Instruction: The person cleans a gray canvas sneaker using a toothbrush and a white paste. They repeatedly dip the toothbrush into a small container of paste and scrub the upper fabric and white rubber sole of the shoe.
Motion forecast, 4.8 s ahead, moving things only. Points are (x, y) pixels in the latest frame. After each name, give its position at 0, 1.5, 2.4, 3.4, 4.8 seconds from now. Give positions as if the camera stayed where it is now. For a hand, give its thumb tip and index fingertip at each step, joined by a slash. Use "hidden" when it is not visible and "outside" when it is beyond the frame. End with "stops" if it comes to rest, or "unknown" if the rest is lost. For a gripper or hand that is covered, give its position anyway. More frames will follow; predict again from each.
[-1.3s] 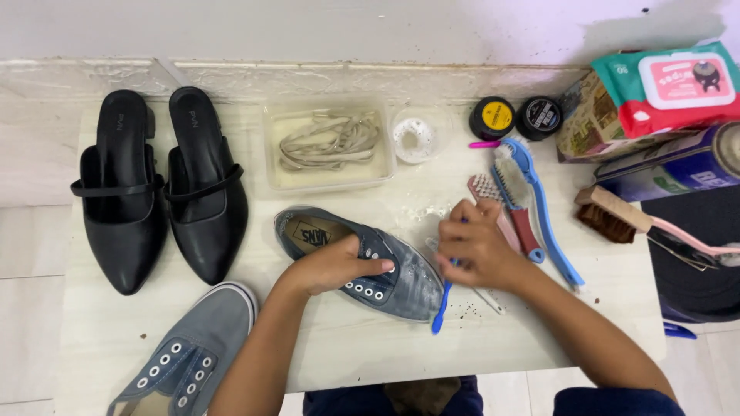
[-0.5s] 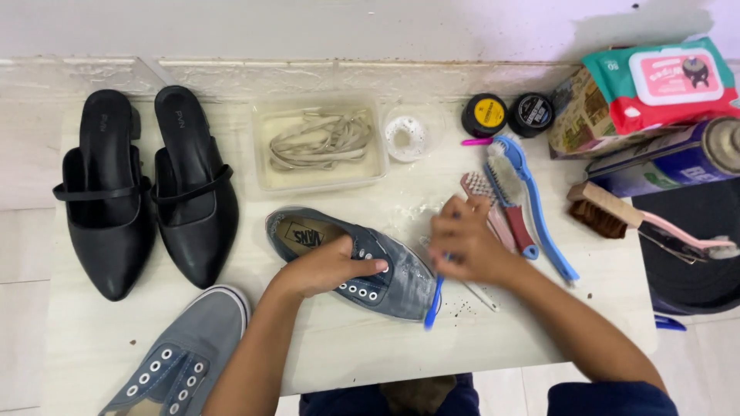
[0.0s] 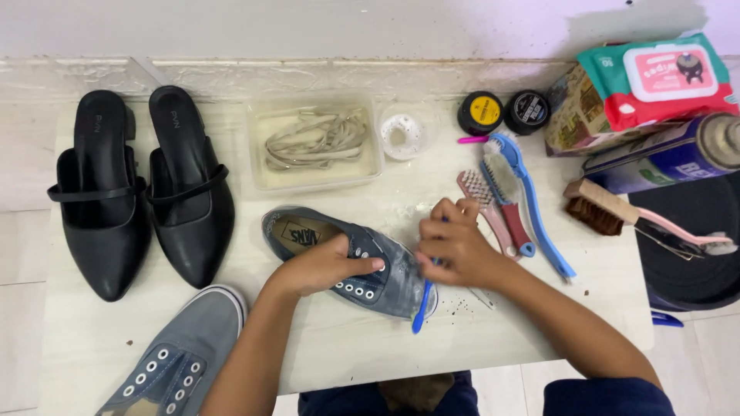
blue and green toothbrush: (424, 298) (464, 180) (411, 276) (426, 252) (451, 184)
left hand: (384, 264)/(375, 255) (381, 264)/(365, 257) (376, 303)/(389, 236) (373, 304)/(389, 236) (371, 300)/(382, 232)
right hand: (414, 257)/(434, 261) (487, 145)/(501, 165) (414, 238)/(431, 245) (432, 216)/(448, 230) (470, 196)/(474, 189)

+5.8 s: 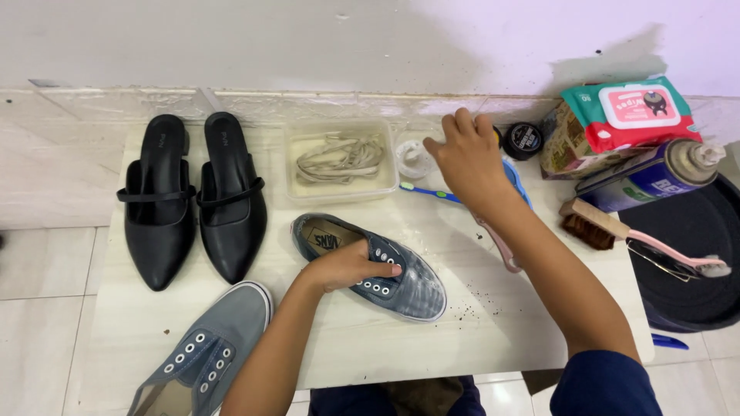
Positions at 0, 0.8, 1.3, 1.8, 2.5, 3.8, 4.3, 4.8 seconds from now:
white toothbrush: (421, 150) (449, 261) (450, 254) (449, 252) (436, 286) (405, 292) (409, 312) (409, 302)
left hand: (397, 274)/(398, 243) (399, 269)/(402, 250) (394, 267)/(399, 251) (397, 267)/(400, 251) (398, 267)/(402, 252) (397, 281)/(390, 288) (397, 280)/(385, 290) (395, 281)/(385, 292)
right hand: (440, 146)/(434, 146) (446, 239)/(466, 249) (449, 234)/(466, 242) (446, 237)/(464, 244) (426, 268)/(447, 276) (409, 282)/(424, 285) (404, 300)/(424, 301) (408, 294)/(425, 296)

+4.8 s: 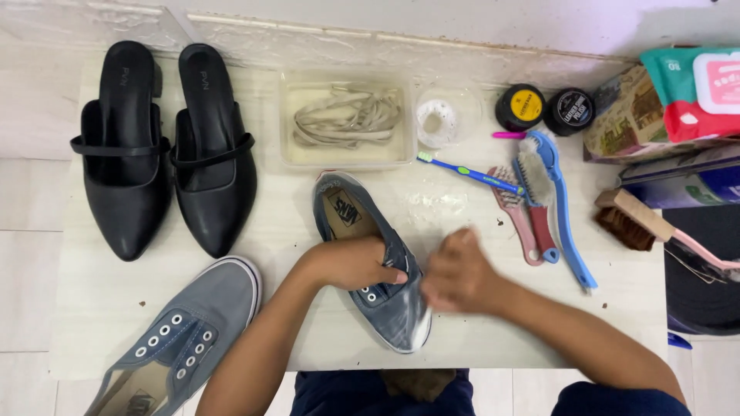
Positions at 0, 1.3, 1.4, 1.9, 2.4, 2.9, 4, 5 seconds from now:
white toothbrush: (424, 324) (377, 337) (382, 315) (412, 299) (404, 305) (449, 248) (449, 259) (460, 265)
left hand: (403, 272)/(389, 280) (406, 271)/(387, 289) (391, 268)/(377, 287) (410, 271)/(384, 287) (409, 271)/(394, 284) (407, 252)/(399, 245) (404, 247)/(392, 248) (407, 241)/(393, 247)
right hand: (418, 292)/(436, 293) (382, 307)/(399, 307) (386, 292)/(403, 284) (419, 261)/(438, 268) (414, 269)/(429, 274) (461, 212)/(480, 230) (457, 221)/(478, 235) (462, 232)/(487, 238)

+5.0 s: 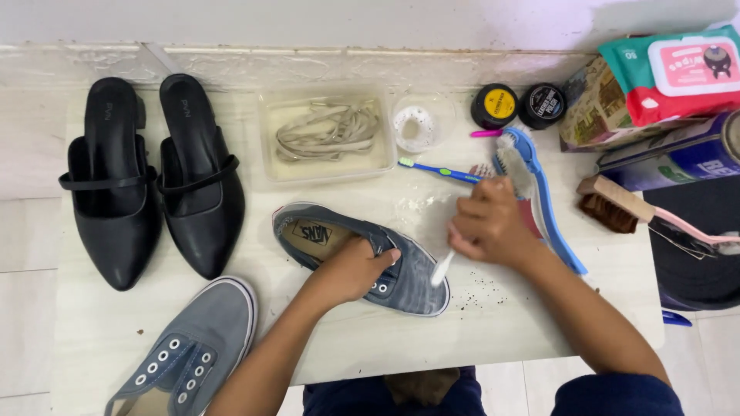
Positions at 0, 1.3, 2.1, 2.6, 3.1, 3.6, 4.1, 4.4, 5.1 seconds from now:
gray canvas sneaker: (362, 258) (370, 265) (370, 265) (369, 269) (367, 270) (369, 270) (368, 263) (373, 263) (394, 278)
white toothbrush: (445, 263) (431, 274) (424, 277) (425, 324) (416, 337) (404, 331) (439, 256) (478, 225) (471, 237)
left hand: (392, 245)/(381, 252) (402, 265)/(387, 282) (400, 265)/(389, 281) (402, 270)/(397, 271) (400, 268)/(397, 280) (404, 269)/(394, 284) (403, 258)/(397, 244) (402, 239)/(389, 235) (398, 241)/(413, 240)
right hand: (444, 231)/(470, 234) (430, 236)/(454, 244) (425, 243)/(444, 248) (418, 289)/(438, 288) (404, 303)/(427, 301) (400, 297)/(422, 299) (453, 221)/(476, 235) (500, 188)/(516, 214) (491, 204)/(498, 217)

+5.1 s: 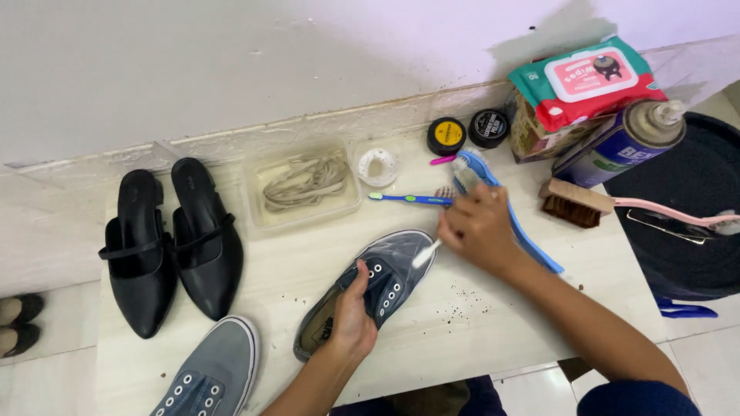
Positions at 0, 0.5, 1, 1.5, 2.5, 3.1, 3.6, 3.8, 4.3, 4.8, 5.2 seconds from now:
gray canvas sneaker: (365, 292) (361, 291) (363, 290) (364, 289) (361, 290) (360, 290) (361, 292) (345, 301) (344, 303) (356, 293) (357, 286)
white toothbrush: (431, 248) (412, 276) (433, 250) (433, 251) (416, 280) (413, 279) (381, 165) (381, 167) (388, 165) (423, 218) (436, 219)
left hand: (361, 258)/(382, 258) (358, 256)/(380, 257) (354, 256)/(375, 256) (355, 256)/(376, 255) (402, 290)/(381, 267) (401, 288)/(384, 267) (401, 284)/(386, 265) (380, 292)/(361, 272) (384, 340)/(358, 318) (385, 287)/(375, 263) (377, 268)/(369, 258)
right hand: (442, 217)/(452, 227) (417, 236)/(437, 250) (442, 215)/(455, 224) (442, 215)/(456, 224) (410, 245)/(433, 254) (410, 244)/(431, 250) (392, 144)/(396, 152) (401, 142)/(398, 153) (419, 143)/(408, 153) (419, 197)/(443, 201) (422, 229)/(442, 212)

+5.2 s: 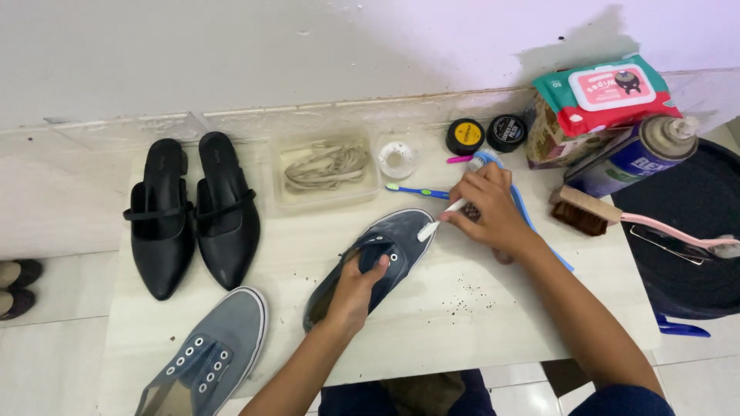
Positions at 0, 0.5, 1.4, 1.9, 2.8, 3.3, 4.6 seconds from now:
white toothbrush: (450, 210) (411, 260) (437, 221) (437, 222) (440, 214) (403, 148) (445, 244)
left hand: (391, 251)/(380, 244) (389, 250)/(383, 241) (390, 251)/(378, 240) (390, 254)/(384, 244) (396, 257)/(388, 244) (400, 275)/(400, 254) (401, 271)/(399, 251)
right hand: (437, 218)/(455, 204) (402, 267)/(417, 245) (425, 231)/(442, 213) (424, 229)/(443, 214) (429, 218)/(448, 203) (420, 124)/(420, 132) (435, 250)/(451, 235)

